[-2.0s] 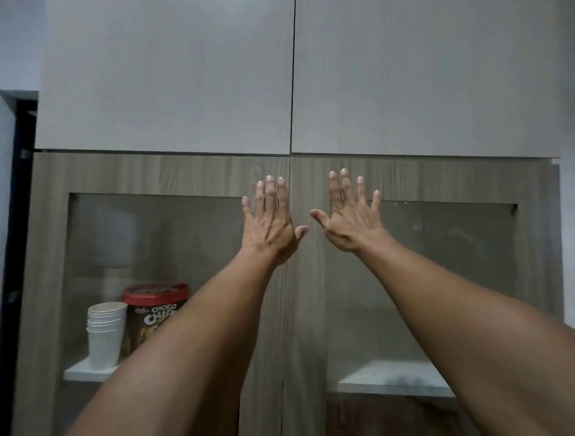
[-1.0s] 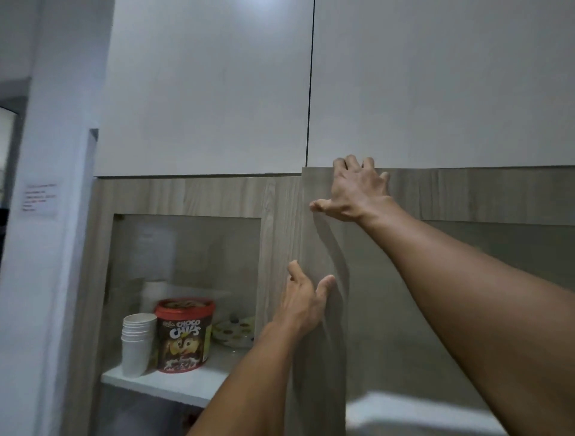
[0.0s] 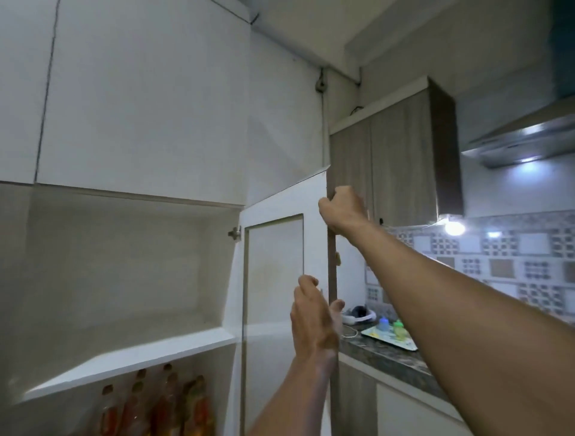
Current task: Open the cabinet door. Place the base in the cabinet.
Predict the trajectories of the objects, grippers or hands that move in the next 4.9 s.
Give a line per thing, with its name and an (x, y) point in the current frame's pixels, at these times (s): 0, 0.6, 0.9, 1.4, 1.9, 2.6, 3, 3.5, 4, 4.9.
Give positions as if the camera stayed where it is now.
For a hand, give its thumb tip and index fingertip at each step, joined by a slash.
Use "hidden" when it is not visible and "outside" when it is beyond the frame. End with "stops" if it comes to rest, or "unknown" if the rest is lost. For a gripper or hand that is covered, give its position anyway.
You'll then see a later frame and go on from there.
glass-panel cabinet door: (286, 315) (322, 305) (270, 310) stops
round black kettle base: hidden hidden hidden hidden hidden hidden outside outside (100, 348) (121, 345)
round black kettle base: hidden hidden hidden outside outside outside outside (74, 389) (175, 334) (167, 328)
left hand: (340, 297)/(319, 277) (402, 289)/(391, 274) (330, 311)/(309, 299) outside unknown
right hand: (327, 203)/(325, 209) (401, 216)/(400, 213) (322, 234)/(321, 224) outside outside outside outside outside/(79, 369) (151, 359)/(177, 324) (150, 339)/(167, 323)

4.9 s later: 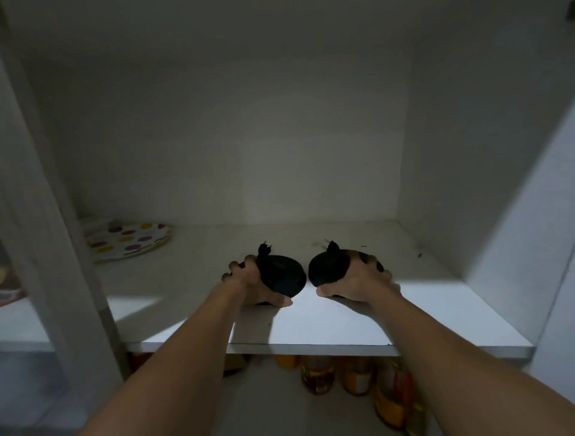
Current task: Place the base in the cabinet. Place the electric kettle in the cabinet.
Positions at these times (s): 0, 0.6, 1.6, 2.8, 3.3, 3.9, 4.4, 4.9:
round black kettle base: (274, 276) (265, 285) stops
round black kettle base: (341, 270) (332, 285) stops
steel electric kettle: hidden hidden hidden hidden hidden (217, 242) (244, 225) (246, 228)
steel electric kettle: hidden hidden hidden hidden hidden (412, 249) (352, 220) (345, 222)
left hand: (290, 300)/(252, 261) outside/(78, 401) unknown
right hand: (310, 291)/(342, 256) (249, 375)/(282, 311) unknown

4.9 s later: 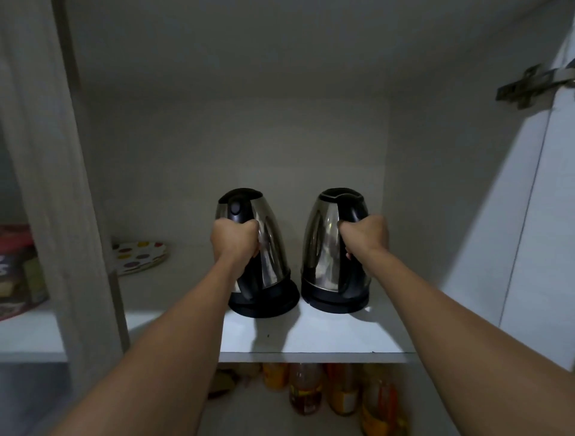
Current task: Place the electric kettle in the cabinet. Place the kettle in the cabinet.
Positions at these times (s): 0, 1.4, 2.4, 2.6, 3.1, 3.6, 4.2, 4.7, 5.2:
round black kettle base: (264, 301) (269, 304) (276, 259) (271, 258) (262, 258) stops
round black kettle base: (334, 299) (324, 305) (317, 260) stops
steel electric kettle: (252, 247) (254, 247) (269, 220) (268, 219) (255, 211) stops
steel electric kettle: (336, 245) (333, 249) (320, 221) stops
left hand: (253, 229)/(256, 233) (268, 285)/(253, 275) (272, 257)/(256, 255) (267, 267)/(257, 262) (175, 288)/(171, 275) unknown
right hand: (341, 229)/(342, 233) (320, 286)/(344, 287) (317, 260)/(335, 257) (317, 269)/(332, 258) (247, 296)/(255, 282) unknown

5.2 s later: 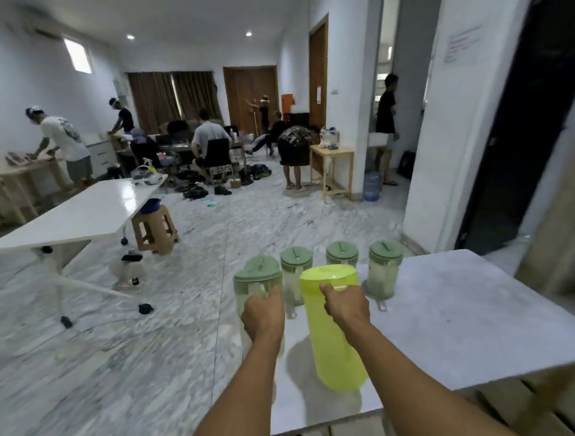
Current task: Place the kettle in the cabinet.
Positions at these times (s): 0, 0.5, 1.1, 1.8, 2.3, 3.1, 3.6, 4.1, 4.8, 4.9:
lime yellow plastic pitcher: (336, 326) outside hidden hidden outside outside outside stops
clear pitcher with green lid: (259, 310) (419, 235) hidden outside outside outside outside stops
left hand: (277, 287)/(276, 304) (483, 182)/(480, 223) unknown
right hand: (317, 280)/(325, 299) outside unknown

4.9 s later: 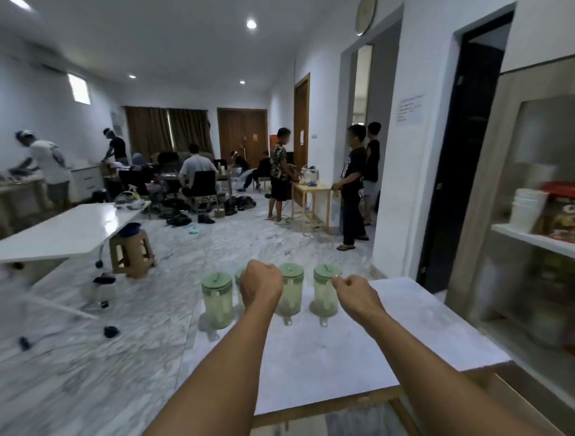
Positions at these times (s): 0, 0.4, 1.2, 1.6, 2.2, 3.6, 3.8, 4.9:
clear pitcher with green lid: (217, 299) (217, 299) (208, 299) (241, 266) (560, 320) outside outside outside
clear pitcher with green lid: (241, 286) (241, 286) (240, 291) (271, 271) outside hidden hidden hidden
left hand: (266, 265)/(266, 272) (214, 284)/(206, 291) (210, 273)/(206, 286) (233, 237)/(239, 250) (553, 273)/(562, 303) outside outside outside
right hand: (335, 270)/(341, 293) (252, 281)/(260, 290) (236, 278)/(237, 288) (285, 249)/(273, 260) outside unknown

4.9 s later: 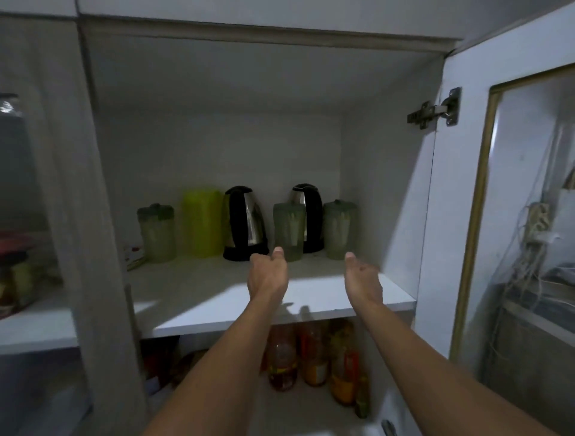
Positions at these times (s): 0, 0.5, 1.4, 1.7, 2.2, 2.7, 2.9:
left hand: (275, 247)/(265, 262) (94, 333)/(84, 355) unknown
right hand: (351, 252)/(356, 265) (234, 311)/(240, 351) unknown

